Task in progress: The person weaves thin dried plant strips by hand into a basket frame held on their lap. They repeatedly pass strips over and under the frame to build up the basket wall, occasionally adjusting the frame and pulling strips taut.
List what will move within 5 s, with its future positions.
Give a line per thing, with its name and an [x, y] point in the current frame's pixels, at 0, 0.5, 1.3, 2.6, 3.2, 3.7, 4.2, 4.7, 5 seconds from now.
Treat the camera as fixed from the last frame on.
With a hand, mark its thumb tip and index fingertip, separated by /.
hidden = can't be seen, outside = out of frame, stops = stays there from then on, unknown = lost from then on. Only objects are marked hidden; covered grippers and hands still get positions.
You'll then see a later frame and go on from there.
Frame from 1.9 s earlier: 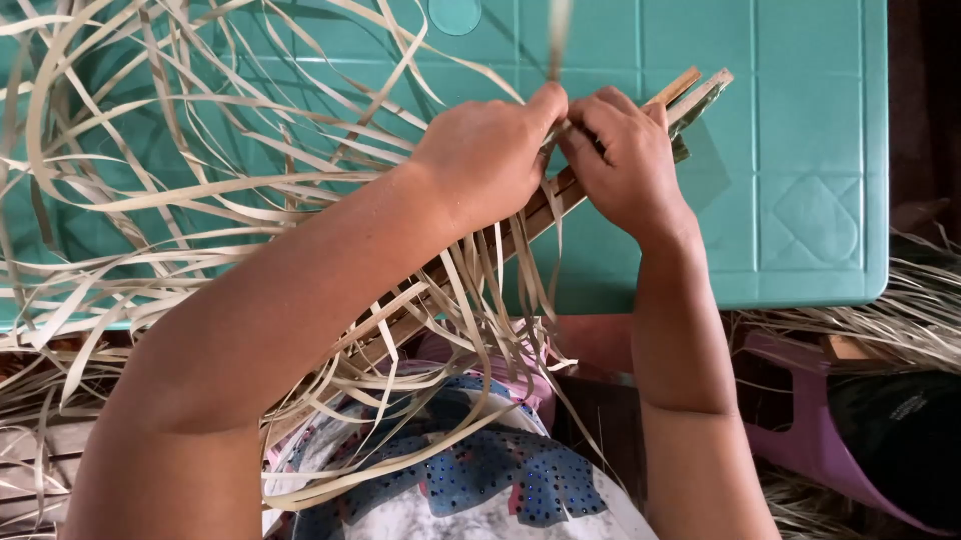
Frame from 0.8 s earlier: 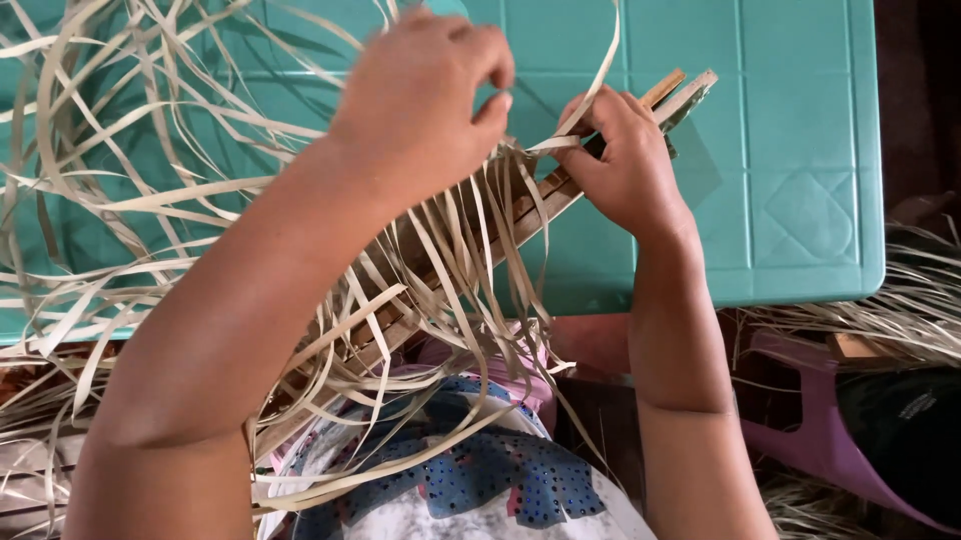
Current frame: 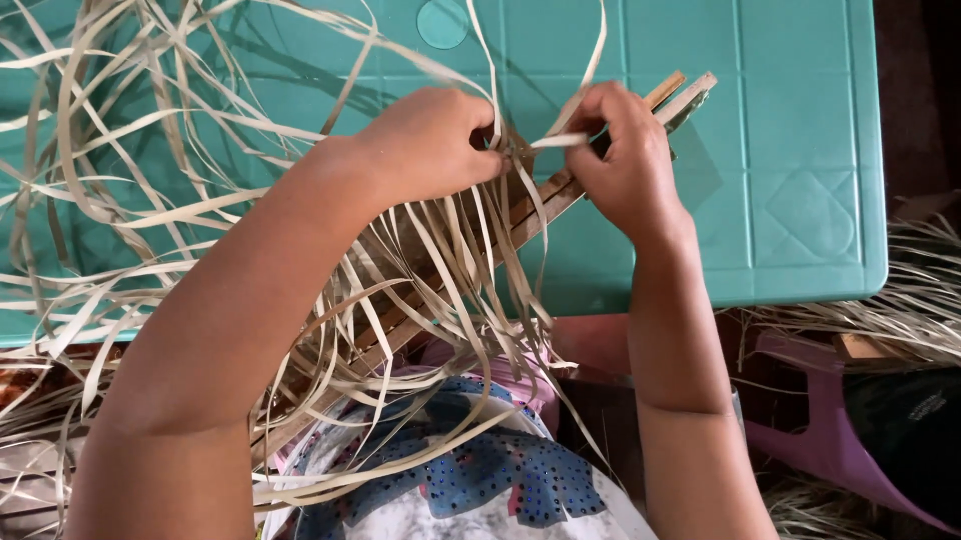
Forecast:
woven strip panel on wooden frame: [428, 270] [432, 272] [428, 271] [430, 272] [428, 276] [429, 263] [432, 253] stops
long dried plant strip: [562, 141] [574, 123] [590, 103] [624, 8] [602, 10] [602, 10] [602, 10] [641, 10] [709, 21]
left hand: [500, 163]/[467, 163] [494, 156]/[461, 153] [500, 154]/[469, 163] [498, 149]/[471, 164] [491, 151]/[458, 151] [491, 126]/[466, 143] [490, 111]/[455, 123] [481, 128]/[447, 136] [487, 119]/[452, 133]
right hand: [581, 147]/[582, 130] [610, 114]/[595, 94] [611, 109]/[585, 83] [666, 8]/outside [800, 98]/[780, 52] [545, 210]/[562, 196] [551, 256]/[549, 219] outside/[564, 14] [750, 29]/[707, 1]

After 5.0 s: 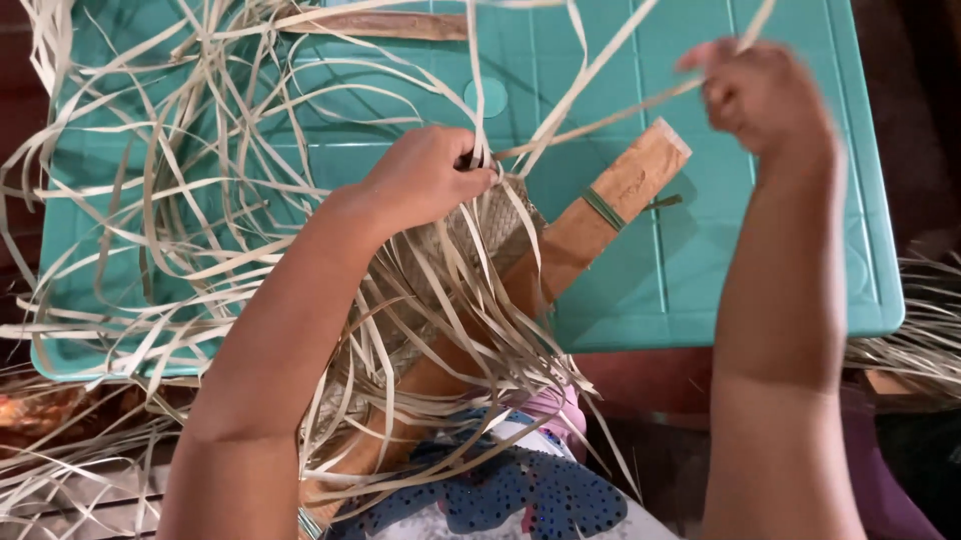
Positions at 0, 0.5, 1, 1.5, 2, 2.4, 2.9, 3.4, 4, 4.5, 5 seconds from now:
woven strip panel on wooden frame: [443, 288] [429, 290] [407, 261] [413, 252] [396, 270] [398, 269] [401, 268] [392, 269] [380, 272] [386, 270] [401, 270]
long dried plant strip: [676, 91] [629, 98] stops
long dried plant strip: hidden hidden hidden [480, 41] [507, 61] [478, 66] [440, 59] [204, 162] [151, 260] [307, 273] [474, 166]
left hand: [491, 175]/[461, 188] [490, 182]/[447, 185] [472, 163]/[430, 166] [452, 153]/[477, 128] [455, 146]/[480, 92] [464, 173]/[425, 175] [470, 156]/[424, 146] [474, 165]/[452, 161] [424, 168]/[394, 162] [398, 334]/[506, 318] [458, 164]/[435, 157]
right hand: [717, 94]/[678, 72] [608, 280]/[594, 244] [522, 291]/[531, 243] [516, 136]/[508, 132] [490, 163]/[521, 150] [488, 148]/[500, 156] [473, 16]/[475, 47] [115, 46]/[94, 45] [494, 172]/[495, 184] [497, 165]/[494, 182] [502, 182]/[489, 174]

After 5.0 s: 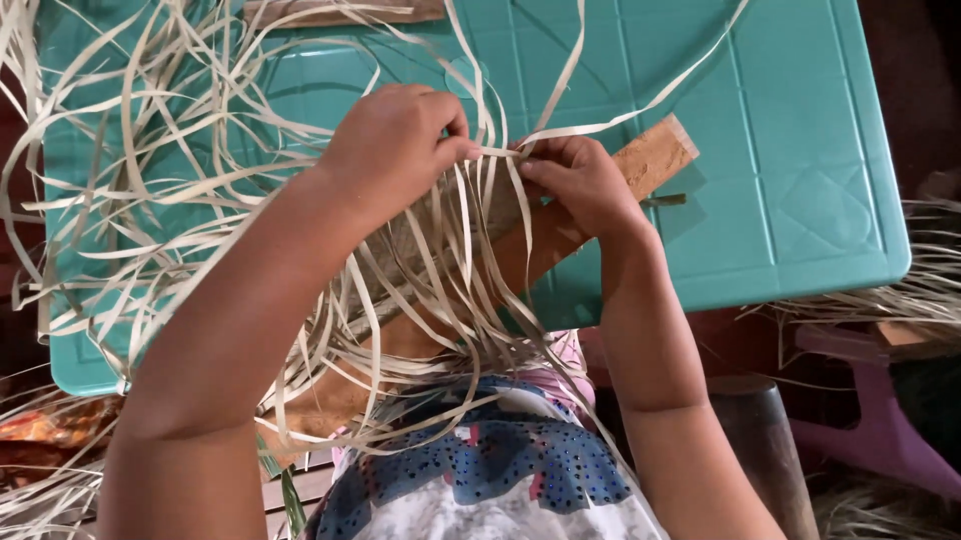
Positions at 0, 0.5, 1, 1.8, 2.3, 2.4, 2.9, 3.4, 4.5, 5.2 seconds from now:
bunch of dried plant strips: hidden hidden [520, 231] [495, 60] [536, 104] [549, 133] [642, 295] [667, 307] [513, 53] [489, 184]
left hand: [478, 150]/[454, 146] [475, 145]/[454, 157] [475, 137]/[448, 158] [460, 139]/[455, 149] [474, 138]/[460, 160] [471, 139]/[459, 158] [465, 136]/[458, 163] [471, 149]/[471, 169] [480, 150]/[465, 154] [475, 142]/[457, 161]
right hand: [522, 165]/[507, 158] [519, 157]/[513, 164] [549, 174]/[543, 177] [475, 114]/[482, 122] [462, 182]/[465, 175] [472, 207]/[472, 204] [530, 410]/[521, 427] [478, 188]/[489, 210] [502, 122]/[503, 147] [485, 196]/[486, 193]

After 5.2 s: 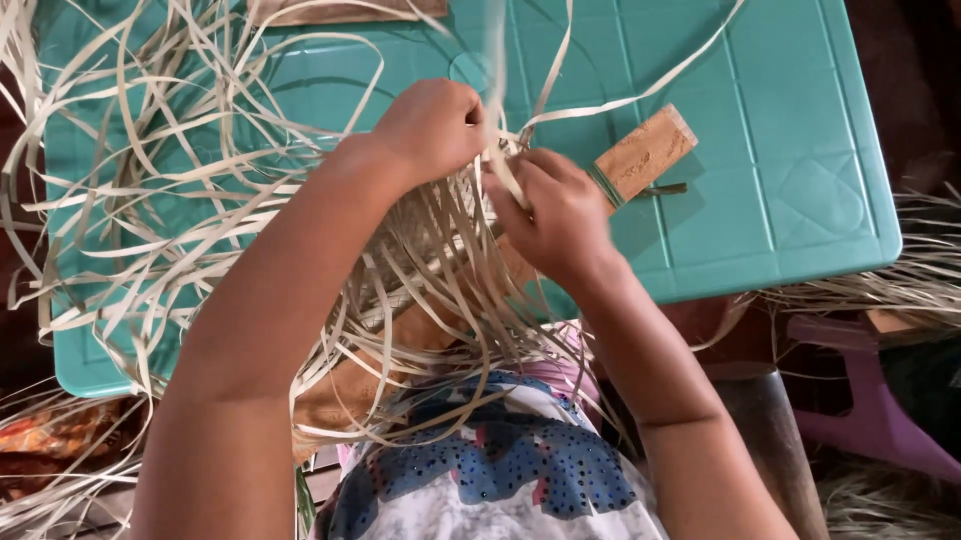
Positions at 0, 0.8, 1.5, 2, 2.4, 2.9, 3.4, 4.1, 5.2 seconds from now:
woven strip panel on wooden frame: [432, 252] [434, 248] [439, 245] [441, 245] [449, 246] [444, 244] stops
bunch of dried plant strips: [503, 168] [566, 91] [540, 54] [544, 115] [554, 133] [581, 111] [571, 78] [565, 139] [616, 30]
left hand: [484, 131]/[467, 149] [499, 131]/[490, 147] [502, 138]/[472, 150] [506, 138]/[471, 141] [508, 134]/[488, 145] [506, 134]/[491, 144] [510, 140]/[486, 145] [517, 135]/[489, 138] [520, 121]/[475, 122]
right hand: [499, 179]/[500, 177] [527, 148]/[520, 159] [515, 102]/[532, 130] [511, 172]/[520, 185] [520, 184]/[538, 208] [539, 116]/[530, 135] [550, 140]/[560, 128] [529, 191]/[532, 186] [584, 330]/[566, 311]

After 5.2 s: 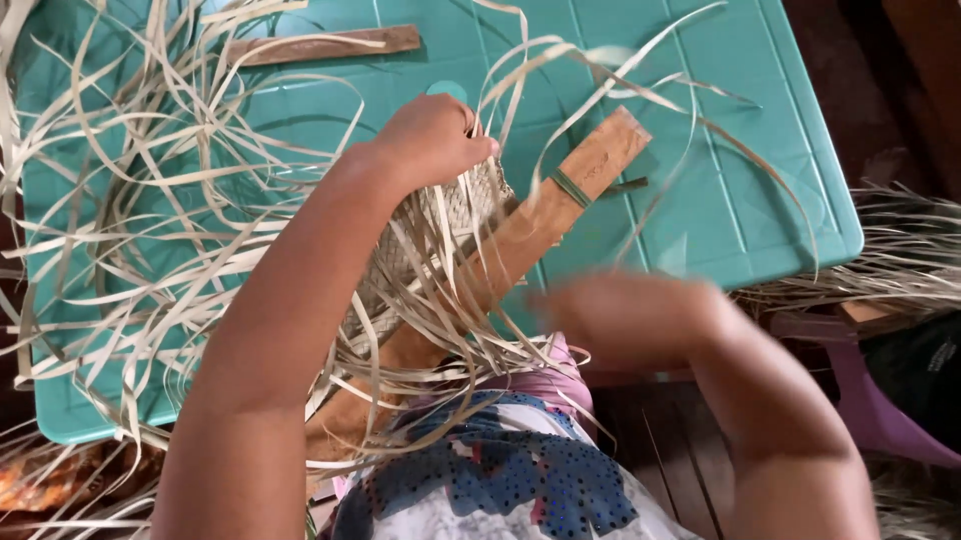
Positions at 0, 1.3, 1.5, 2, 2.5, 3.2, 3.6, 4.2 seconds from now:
bunch of dried plant strips: [578, 57] [567, 62] [578, 56] [595, 82] stops
left hand: [494, 145]/[450, 148] [491, 116]/[446, 140] [497, 91]/[457, 119] [550, 129]/[511, 108] [392, 126]/[411, 115] [279, 101]/[303, 75] [463, 146]/[467, 161] [479, 140]/[480, 152]
right hand: [569, 343]/[550, 324] outside/[536, 10] [514, 131]/[511, 98] [506, 160]/[508, 154] [502, 157]/[503, 145] [501, 157]/[502, 145] [501, 159]/[511, 145] [499, 161]/[494, 154]

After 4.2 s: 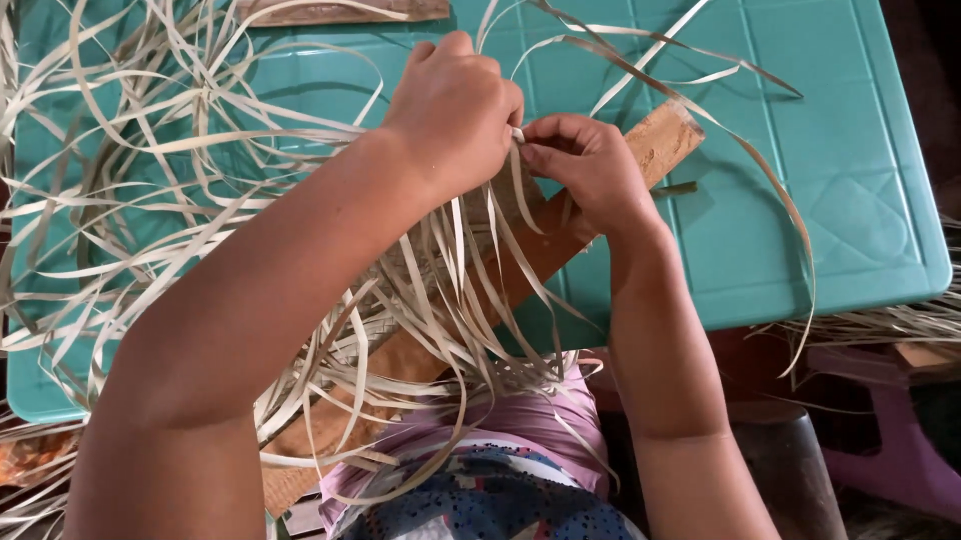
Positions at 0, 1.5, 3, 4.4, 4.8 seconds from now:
bunch of dried plant strips: [616, 52] [616, 52] [616, 52] [616, 52] [686, 42]
left hand: [503, 122]/[502, 137] [485, 131]/[494, 149] [511, 126]/[512, 135] [514, 154]/[468, 124] [501, 143]/[468, 107]

